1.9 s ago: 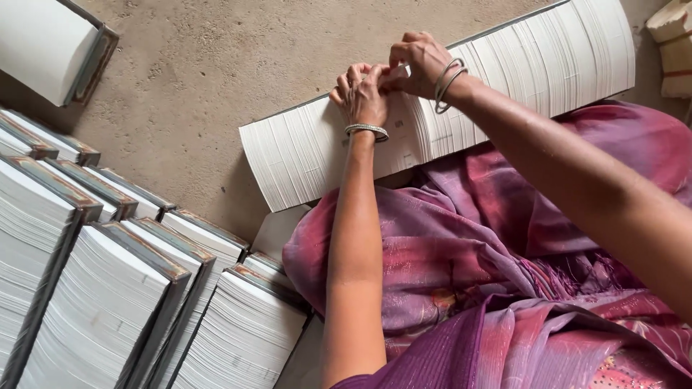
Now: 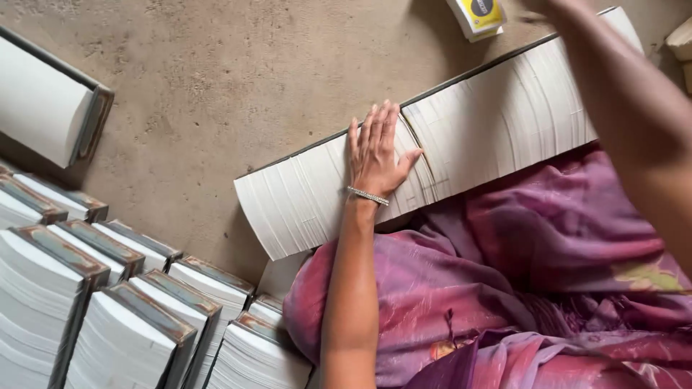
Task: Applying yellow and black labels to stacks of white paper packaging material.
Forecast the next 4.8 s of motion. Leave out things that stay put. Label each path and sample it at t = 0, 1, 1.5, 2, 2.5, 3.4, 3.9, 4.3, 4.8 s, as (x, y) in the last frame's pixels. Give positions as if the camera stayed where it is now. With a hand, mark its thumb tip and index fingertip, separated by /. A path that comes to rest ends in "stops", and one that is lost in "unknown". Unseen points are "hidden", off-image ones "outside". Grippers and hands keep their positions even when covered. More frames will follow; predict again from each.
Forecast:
long metal tray of white paper blanks: (438, 138) (440, 173) (462, 165) (483, 172) (473, 179) (467, 178) (482, 174) (486, 174) (488, 174)
rubber-banded beige paper bundle: (682, 49) (682, 49) (682, 49) (682, 49) (682, 49) (682, 49) (682, 49) (682, 49) outside
small stack of yellow and black labels: (478, 13) (478, 13) (478, 13) outside (507, 5) stops
thin stack of yellow and black labels: hidden hidden hidden hidden outside (689, 13) (623, 102) hidden hidden
left hand: (420, 157)/(393, 107) (496, 159)/(497, 119) (593, 130)/(603, 101) (623, 148)/(631, 115) (627, 140)/(631, 111) (613, 133)/(613, 113) (611, 129)/(624, 102) (609, 122)/(642, 91) (536, 152)/(509, 107)

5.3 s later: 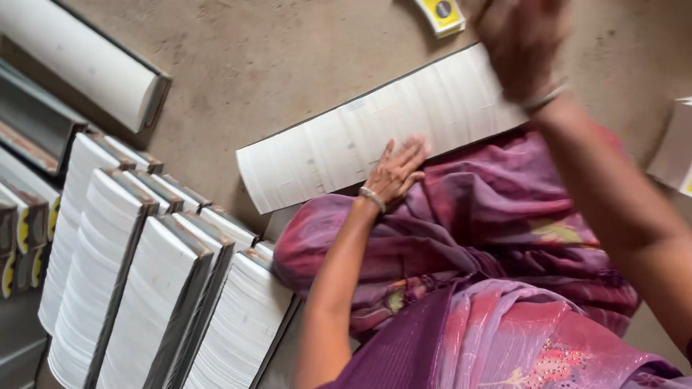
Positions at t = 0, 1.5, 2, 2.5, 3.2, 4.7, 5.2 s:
long metal tray of white paper blanks: (389, 128) (367, 127) (367, 127) (367, 127) (373, 127) (400, 116) (392, 115)
rubber-banded beige paper bundle: hidden (313, 159) (266, 154) (187, 141) (399, 78) outside (428, 62)
left hand: (418, 169)/(411, 137) (216, 216)/(216, 204) (220, 226)/(220, 214) (225, 199)/(224, 189) (295, 121)/(290, 120) (286, 125)/(287, 127) (273, 126)/(278, 128)
right hand: (501, 10)/(508, 2) (349, 166)/(314, 150) (290, 155)/(275, 137) (232, 136)/(209, 117) (422, 90)/(404, 59) (530, 26)/(533, 15) (447, 90)/(448, 51)

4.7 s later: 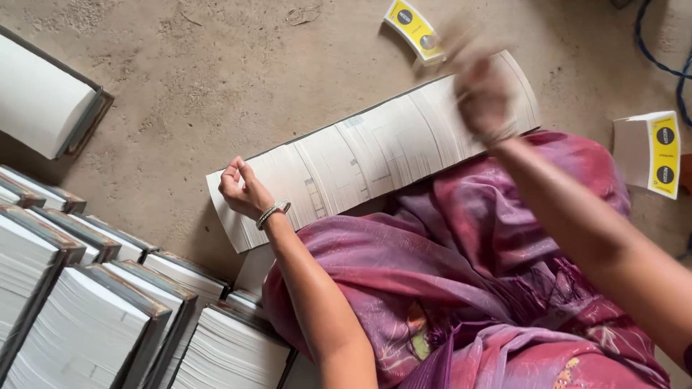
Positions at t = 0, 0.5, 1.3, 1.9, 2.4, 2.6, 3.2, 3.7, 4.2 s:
long metal tray of white paper blanks: (376, 149) (367, 149) (374, 145) (374, 145) (374, 145) (374, 145) (389, 136) (395, 143) (397, 148)
rubber-banded beige paper bundle: (456, 52) (403, 100) (263, 142) (250, 222) (203, 137) (211, 175) (303, 131) (425, 50) (527, 19)
left hand: (239, 161)/(239, 164) (223, 161)/(226, 165) (177, 218)/(181, 205) (164, 278)/(162, 259) (173, 239)/(174, 227) (178, 235)/(178, 221) (204, 179)/(203, 175) (240, 167)/(220, 182) (237, 178)/(217, 199)
right hand: (470, 84)/(472, 76) (413, 130)/(416, 93) (294, 161)/(261, 130) (281, 225)/(248, 220) (238, 163)/(207, 139) (229, 176)/(196, 162) (313, 136)/(295, 105) (414, 92)/(412, 60) (520, 65)/(530, 34)

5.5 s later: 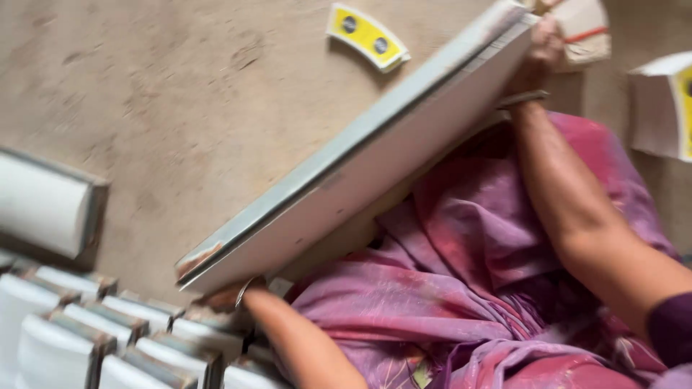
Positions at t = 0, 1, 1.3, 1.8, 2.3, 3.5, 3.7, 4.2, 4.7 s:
long metal tray of white paper blanks: (368, 160) (371, 161) (370, 168) (355, 194) (355, 205) (356, 203) (359, 203) (360, 201) (372, 196)
left hand: (188, 309)/(202, 294) (169, 331)/(183, 292) (169, 334)/(182, 296) (164, 310)/(193, 311) (236, 259)/(204, 259) (212, 287)/(206, 277) (210, 290)/(209, 274) (268, 313)/(193, 286) (230, 272)/(183, 280)
right hand: (518, 14)/(500, 38) (467, 150)/(467, 145) (423, 205)/(425, 195) (191, 345)/(198, 327) (254, 274)/(241, 262) (329, 226)/(314, 204) (331, 227)/(312, 204) (326, 230)/(309, 204) (331, 226)/(312, 194)

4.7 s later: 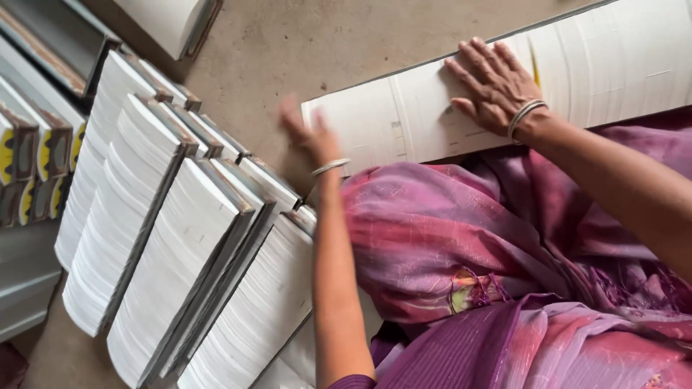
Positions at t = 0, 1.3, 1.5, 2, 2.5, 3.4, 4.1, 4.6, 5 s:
long metal tray of white paper blanks: (503, 92) (532, 87) (513, 76) (535, 68) (537, 60) (490, 76) (556, 37) (487, 96) (474, 112)
left hand: (328, 109)/(290, 95) (333, 105)/(317, 100) (303, 117)/(313, 139) (271, 132)/(286, 140) (267, 149)/(285, 138) (519, 46)/(514, 1) outside outside outside
right hand: (453, 98)/(450, 55) (469, 87)/(472, 48) outside outside outside outside outside outside outside

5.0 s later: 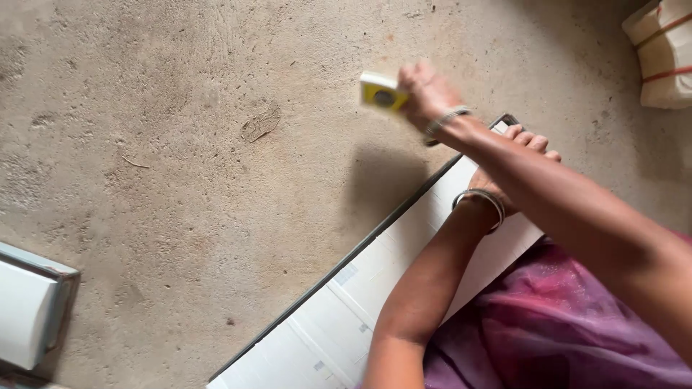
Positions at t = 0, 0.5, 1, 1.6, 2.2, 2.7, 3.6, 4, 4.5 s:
long metal tray of white paper blanks: (378, 297) (387, 302) (386, 293) (391, 281) (394, 281) (394, 280) (391, 277) (396, 279) (386, 287)
small stack of yellow and black labels: (400, 99) (458, 38) (504, 54) (550, 91) (564, 111) (563, 129) (562, 167) (547, 164) (532, 169)
left hand: (552, 180)/(547, 159) (559, 183)/(543, 167) (556, 188)/(535, 176) (550, 190)/(535, 174) (550, 192)/(539, 174) (551, 192)/(539, 176) (542, 194)/(552, 179) (534, 188)/(542, 187) (536, 179)/(550, 172)
right hand: (415, 100)/(411, 85) (458, 69)/(440, 43) (490, 59)/(483, 47) (536, 95)/(539, 74) (520, 101)/(528, 93) (528, 120)/(542, 115) (497, 131)/(517, 135) (520, 138)/(533, 149) (552, 204)/(559, 201)

